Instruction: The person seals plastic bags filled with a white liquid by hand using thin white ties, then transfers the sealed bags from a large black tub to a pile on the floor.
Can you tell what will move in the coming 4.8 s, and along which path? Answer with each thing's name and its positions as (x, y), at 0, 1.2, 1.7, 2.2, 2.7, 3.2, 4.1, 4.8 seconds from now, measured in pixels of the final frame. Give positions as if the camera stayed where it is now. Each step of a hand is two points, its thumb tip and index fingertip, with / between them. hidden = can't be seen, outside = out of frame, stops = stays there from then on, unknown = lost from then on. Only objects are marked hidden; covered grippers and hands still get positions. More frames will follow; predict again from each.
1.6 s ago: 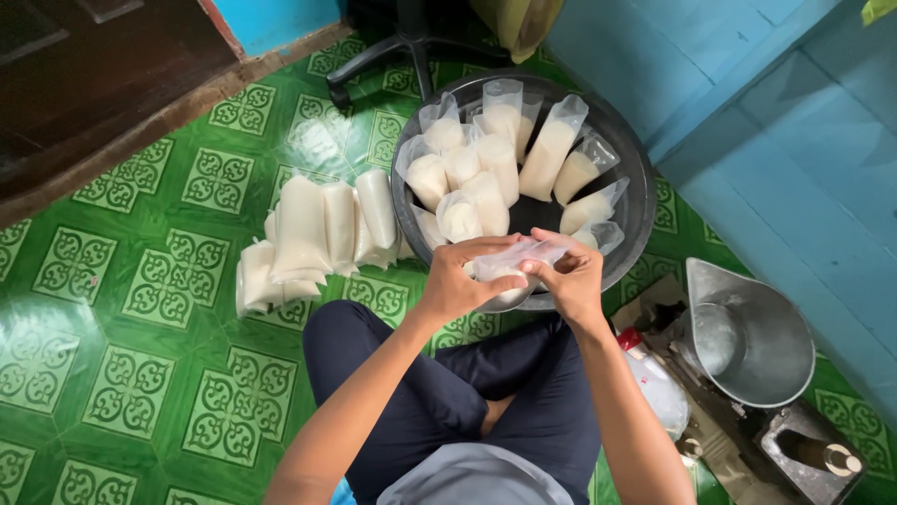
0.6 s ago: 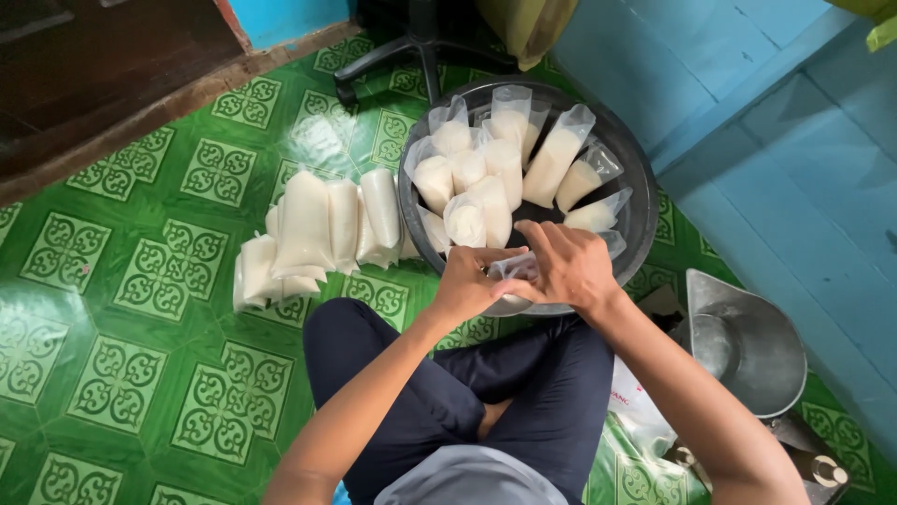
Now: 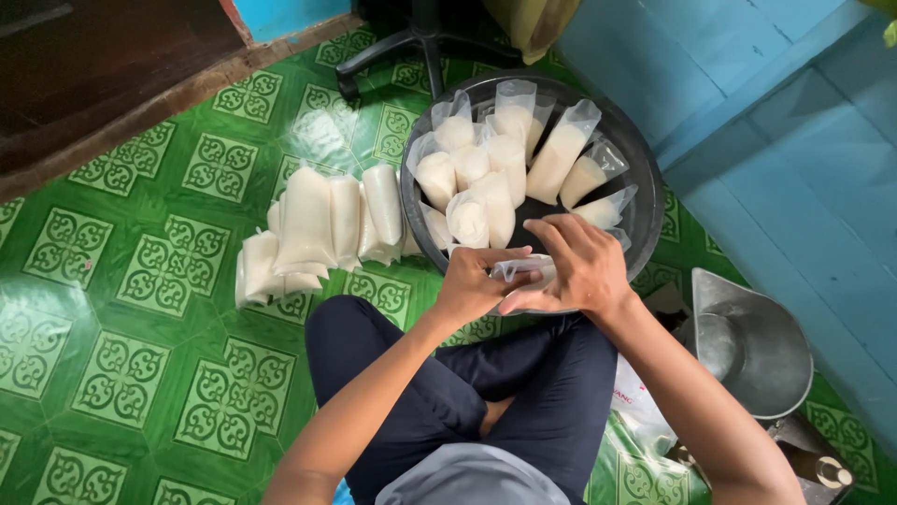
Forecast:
clear plastic bag with white filling: (523, 278) (516, 292) (525, 303) (530, 294) (526, 291) (529, 289) (518, 305) (526, 308)
left hand: (531, 282)/(525, 262) (509, 275)/(505, 265) (504, 291)/(502, 269) (481, 279)/(480, 287) (491, 262)/(489, 273) (494, 273)/(495, 276) (496, 279)/(495, 279) (495, 289)/(495, 286)
right hand: (497, 292)/(526, 222) (537, 267)/(556, 257) (541, 261)/(554, 263) (536, 270)/(552, 263) (533, 309)/(526, 264) (542, 274)/(543, 264) (523, 276)/(546, 265) (537, 280)/(556, 279)

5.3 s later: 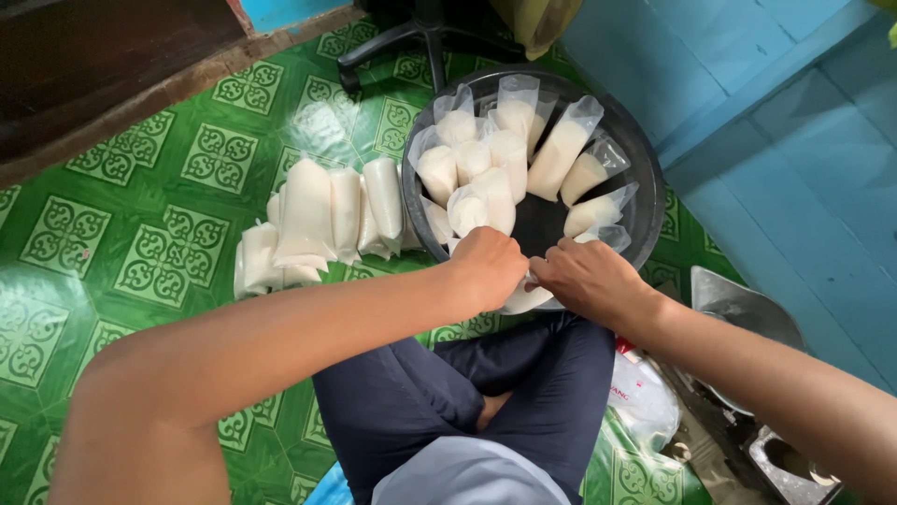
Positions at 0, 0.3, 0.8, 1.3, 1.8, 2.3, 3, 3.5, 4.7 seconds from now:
clear plastic bag with white filling: (526, 297) (524, 302) (525, 299) (528, 300) (524, 307) (513, 319) (528, 310) (532, 315) (638, 425)
left hand: (495, 276)/(494, 278) (495, 284)/(487, 289) (495, 282)/(486, 297) (494, 283)/(484, 299) (502, 305)/(484, 321) (509, 287)/(497, 314) (519, 290)/(519, 306) (516, 296)/(518, 306) (565, 420)/(558, 424)
right hand: (545, 270)/(552, 274) (536, 285)/(551, 283) (546, 279)/(567, 291) (557, 290)/(575, 298) (544, 291)/(573, 313) (542, 289)/(574, 311) (565, 308)/(579, 326) (575, 324)/(577, 331) (627, 358)/(617, 359)

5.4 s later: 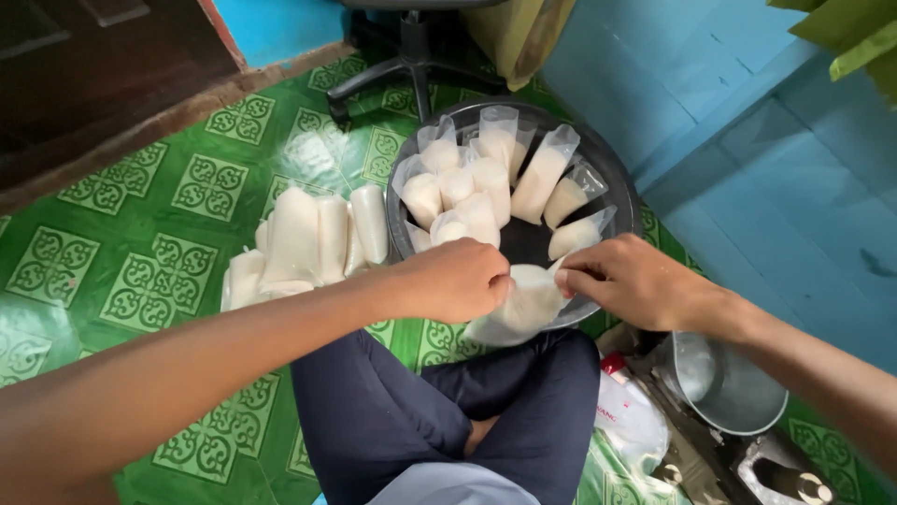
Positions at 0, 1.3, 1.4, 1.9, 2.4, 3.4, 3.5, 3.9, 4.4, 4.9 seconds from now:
clear plastic bag with white filling: (521, 304) (524, 299) (514, 301) (518, 306) (616, 435) (516, 309) stops
left hand: (500, 277)/(481, 301) (525, 279)/(513, 297) (536, 270)/(515, 289) (614, 273)/(600, 271) (564, 398)/(539, 393) (508, 291)/(499, 298) (509, 290)/(496, 303) (520, 286)/(500, 301) (521, 298)/(509, 302) (524, 284)/(525, 283)
right hand: (567, 276)/(574, 297) (561, 292)/(562, 312) (561, 289)/(556, 305) (575, 303)/(580, 306) (595, 344)/(606, 341) (548, 296)/(557, 321) (549, 292)/(556, 315) (549, 279)/(541, 305) (539, 294)/(530, 296) (541, 284)/(546, 270)

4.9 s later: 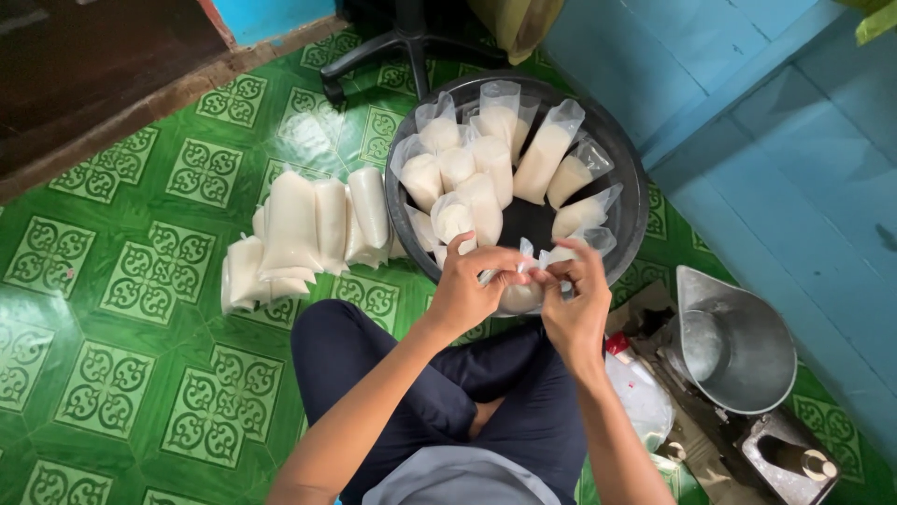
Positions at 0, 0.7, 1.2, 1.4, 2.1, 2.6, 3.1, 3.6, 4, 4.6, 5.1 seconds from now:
left hand: (527, 272)/(527, 270) (531, 269)/(522, 267) (529, 272)/(519, 266) (524, 275)/(521, 269) (530, 277)/(538, 275) (523, 291)/(544, 276) (529, 275)/(523, 273) (552, 267)/(528, 262) (532, 240)/(515, 252) (525, 285)/(521, 267) (539, 247)/(534, 269)
right hand: (543, 271)/(548, 257) (533, 274)/(532, 262) (546, 269)/(532, 281) (552, 276)/(535, 278) (541, 292)/(540, 291) (538, 286)/(545, 294) (537, 282)/(544, 295) (532, 279)/(539, 286) (543, 299)/(542, 307) (547, 282)/(544, 282) (552, 274)/(554, 279)

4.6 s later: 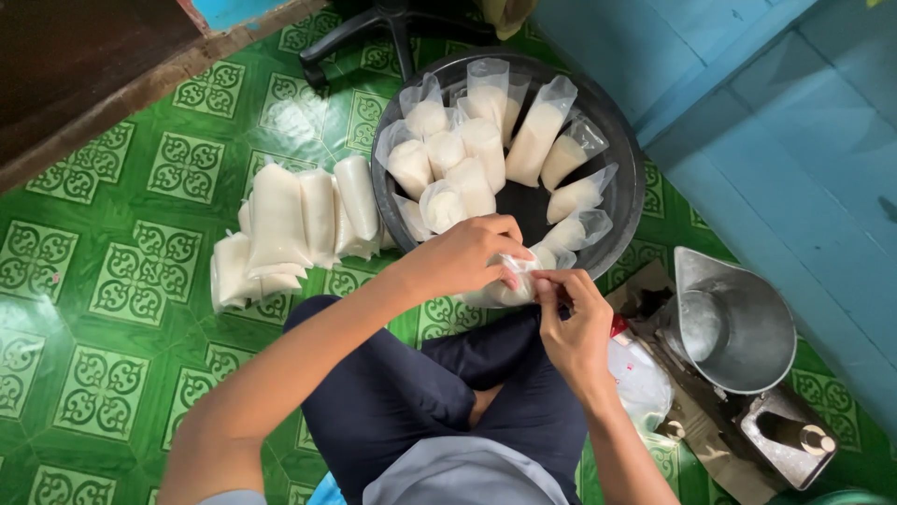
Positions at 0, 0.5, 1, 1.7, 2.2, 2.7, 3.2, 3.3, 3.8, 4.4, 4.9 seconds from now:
left hand: (517, 282)/(512, 263) (531, 241)/(526, 265) (526, 255)/(506, 256) (524, 259)/(504, 267) (516, 256)/(514, 271) (532, 269)/(521, 271) (514, 267)/(519, 273) (517, 263)/(516, 274) (507, 252)/(508, 279) (489, 258)/(498, 273) (504, 259)/(502, 289)

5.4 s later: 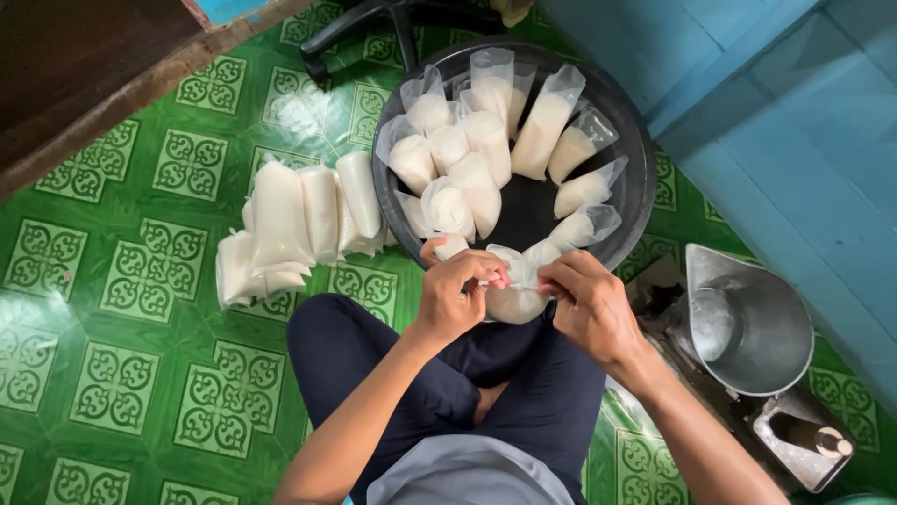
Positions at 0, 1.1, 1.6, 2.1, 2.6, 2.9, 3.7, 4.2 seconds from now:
clear plastic bag with white filling: (514, 299) (522, 310) (527, 314) (531, 317) (533, 317) (531, 315) stops
left hand: (504, 261)/(500, 286) (534, 275)/(524, 287) (537, 291)/(524, 286) (545, 298)/(519, 290) (542, 291)/(528, 282) (529, 286)/(523, 274) (539, 291)/(550, 282) (538, 279)/(529, 287)
right hand: (539, 272)/(536, 285) (534, 284)/(546, 301) (532, 280)/(540, 290) (539, 285)/(537, 283) (549, 283)/(541, 288) (552, 284)/(537, 298) (554, 307)/(554, 307) (558, 285)/(551, 289)

